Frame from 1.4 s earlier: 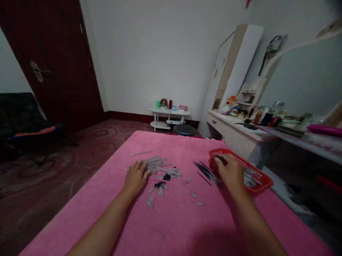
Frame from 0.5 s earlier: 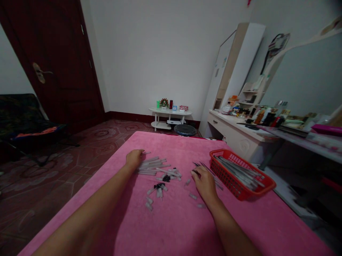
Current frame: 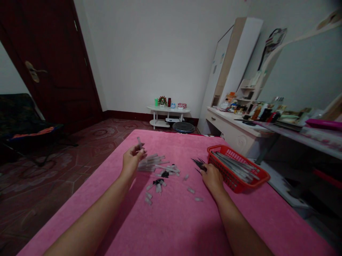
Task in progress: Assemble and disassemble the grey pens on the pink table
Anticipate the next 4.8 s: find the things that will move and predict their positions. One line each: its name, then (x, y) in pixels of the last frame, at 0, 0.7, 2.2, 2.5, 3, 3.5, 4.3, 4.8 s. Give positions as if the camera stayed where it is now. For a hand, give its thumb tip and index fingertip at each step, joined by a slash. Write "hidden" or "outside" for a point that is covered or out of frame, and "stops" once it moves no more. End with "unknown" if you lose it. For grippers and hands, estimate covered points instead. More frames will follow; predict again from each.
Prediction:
grey pen barrel: (140, 145) (146, 165) (151, 169) (153, 170) (155, 177) (154, 173) (151, 170) (151, 171)
thin black pen refill: hidden (189, 175) (181, 163) (181, 165) (176, 172) hidden hidden hidden
left hand: (144, 149)/(143, 144) (147, 165)/(146, 164) (156, 172)/(160, 167) (156, 173)/(162, 168) (159, 177)/(165, 173) (158, 174)/(163, 169) (156, 171)/(159, 167) (158, 171)/(161, 167)
right hand: (202, 170)/(200, 168) (189, 178)/(183, 176) (192, 164)/(187, 164) (191, 165)/(186, 166) (193, 169)/(185, 170) (202, 154)/(200, 151) (172, 183)/(159, 175) (171, 179)/(162, 176)

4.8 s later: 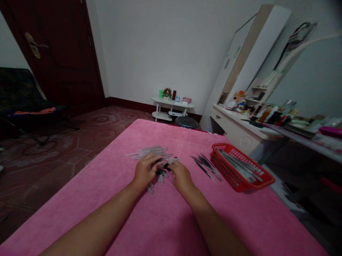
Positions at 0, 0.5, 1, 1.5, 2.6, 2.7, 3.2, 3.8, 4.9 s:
grey pen barrel: (159, 161) (164, 162) (165, 163) (167, 167) (170, 169) (170, 169) (170, 169) (169, 169) (149, 154)
left hand: (161, 162)/(165, 158) (162, 166)/(167, 162) (163, 167)/(168, 164) (163, 169)/(168, 167) (163, 171)/(169, 169) (163, 171)/(169, 169) (164, 171)/(170, 168) (163, 170)/(169, 168) (154, 154)/(151, 153)
right hand: (173, 171)/(165, 167) (181, 164)/(179, 162) (180, 166)/(178, 162) (180, 168)/(177, 166) (178, 167)/(177, 173) (177, 169)/(176, 170) (178, 167)/(178, 175) (178, 168)/(177, 175) (193, 180)/(195, 179)

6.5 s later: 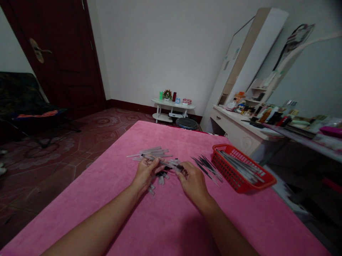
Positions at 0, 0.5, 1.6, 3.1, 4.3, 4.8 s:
grey pen barrel: (158, 161) (159, 163) (164, 164) (238, 159) hidden hidden
grey pen barrel: hidden hidden hidden hidden (155, 163) (166, 164)
thin black pen refill: hidden hidden hidden hidden (190, 159) (182, 159)
left hand: (160, 159)/(157, 158) (161, 160)/(158, 161) (165, 164)/(159, 163) (150, 160)/(152, 154) (148, 159)/(155, 156) (158, 165)/(164, 165)
right hand: (179, 173)/(177, 169) (178, 172)/(175, 170) (178, 168)/(178, 177) (241, 157)/(240, 156) (196, 165)/(192, 163) (185, 169)/(182, 168)

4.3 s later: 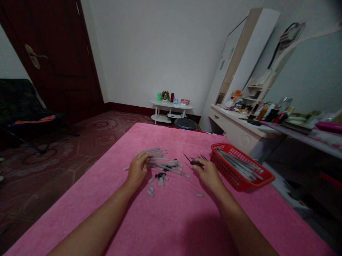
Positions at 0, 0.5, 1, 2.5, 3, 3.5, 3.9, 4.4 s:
grey pen barrel: (154, 164) (164, 165) (162, 165) (157, 164) (158, 163) (158, 164) (162, 165) (165, 166)
thin black pen refill: (189, 159) (180, 159) (182, 161) hidden hidden hidden hidden hidden
left hand: (147, 161)/(154, 158) (157, 167)/(163, 166) (157, 166)/(163, 164) (149, 157)/(153, 155) (151, 158)/(154, 155) (152, 158)/(155, 156) (158, 163)/(160, 160) (162, 168)/(164, 166)
right hand: (195, 165)/(190, 163) (184, 169)/(181, 169) (189, 166)/(185, 165) (177, 175)/(171, 172) (181, 170)/(178, 169) (166, 176)/(161, 174) (172, 172)/(172, 171) (177, 169)/(175, 165)

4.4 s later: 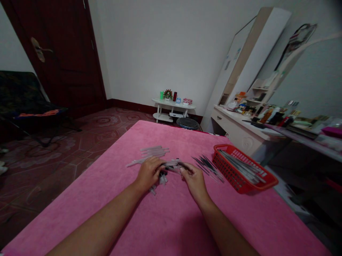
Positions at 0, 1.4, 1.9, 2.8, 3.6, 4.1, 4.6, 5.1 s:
grey pen barrel: (168, 164) (171, 169) (172, 169) (172, 169) (173, 169) (158, 160) (154, 155) (154, 157)
left hand: (165, 167)/(167, 164) (166, 170)/(171, 170) (166, 170)/(171, 169) (166, 171)/(171, 170) (166, 171)/(171, 170) (156, 159)/(158, 155) (158, 155)/(154, 154) (158, 155)/(154, 154)
right hand: (180, 168)/(178, 164) (181, 171)/(179, 172) (180, 170)/(180, 171) (179, 170)/(180, 175) (181, 169)/(180, 177) (187, 170)/(186, 173) (168, 184)/(161, 172) (173, 180)/(173, 178)

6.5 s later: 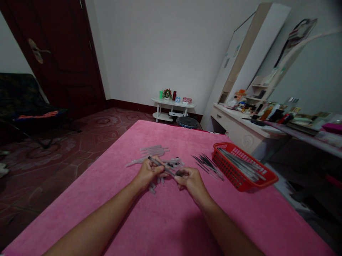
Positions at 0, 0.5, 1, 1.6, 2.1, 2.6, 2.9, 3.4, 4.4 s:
grey pen barrel: (163, 166) (166, 165) (238, 154) hidden hidden hidden hidden hidden hidden
grey pen barrel: hidden hidden (159, 163) (161, 164) (162, 162) (163, 162) (165, 164) (163, 155) (167, 162)
thin black pen refill: hidden hidden hidden (204, 167) (188, 164) (186, 165) (182, 167) hidden hidden
left hand: (166, 168)/(161, 166) (169, 167)/(167, 165) (152, 158)/(153, 156) (157, 165)/(162, 164) (154, 163)/(162, 159) (154, 163)/(162, 159) (157, 165)/(164, 163) (155, 160)/(160, 157) (156, 165)/(163, 162)
right hand: (175, 177)/(177, 178) (179, 168)/(178, 172) (244, 154)/(245, 156) (207, 172)/(207, 171) (195, 167)/(191, 165) (194, 168)/(189, 166) (193, 169)/(188, 168) (194, 161)/(194, 154) (183, 168)/(181, 166)

